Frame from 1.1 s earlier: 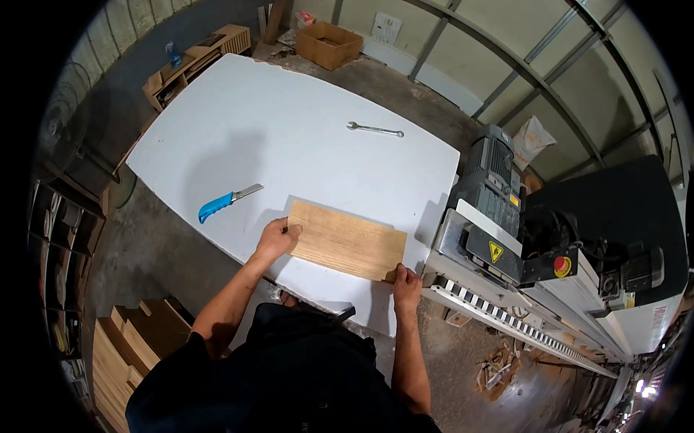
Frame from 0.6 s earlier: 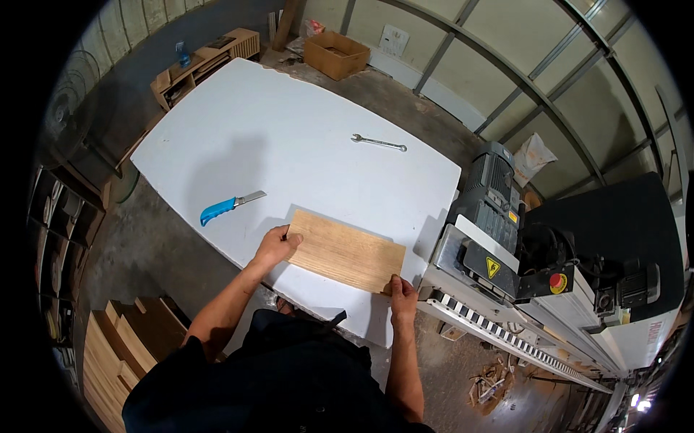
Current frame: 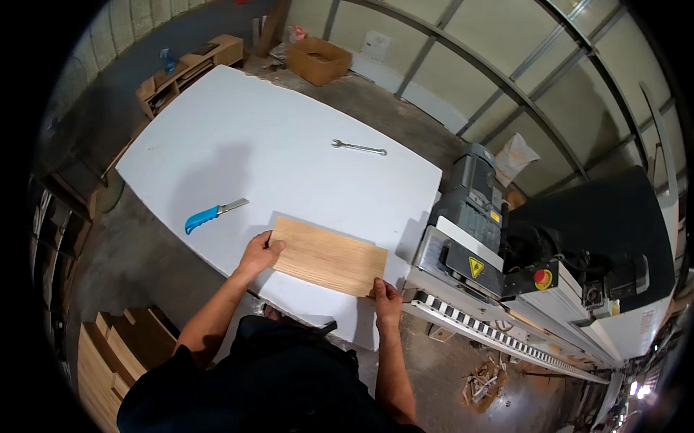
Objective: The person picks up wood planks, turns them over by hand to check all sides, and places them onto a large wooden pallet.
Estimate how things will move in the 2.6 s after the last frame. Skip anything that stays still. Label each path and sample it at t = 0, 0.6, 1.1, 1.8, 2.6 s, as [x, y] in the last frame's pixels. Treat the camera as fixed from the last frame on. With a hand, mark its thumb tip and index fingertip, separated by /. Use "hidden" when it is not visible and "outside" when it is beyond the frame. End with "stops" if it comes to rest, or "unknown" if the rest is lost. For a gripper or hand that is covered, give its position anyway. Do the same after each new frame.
light wooden plank: hidden [502, 305] [502, 305] [424, 262] [324, 255]
left hand: [282, 244]/[283, 238] [280, 245]/[281, 237] [275, 246]/[277, 237] [321, 265]/[320, 249] [274, 241]/[268, 221]
right hand: [377, 281]/[374, 281] [373, 278]/[371, 280] [390, 273]/[385, 274] [399, 265]/[391, 263] [390, 281]/[391, 280]

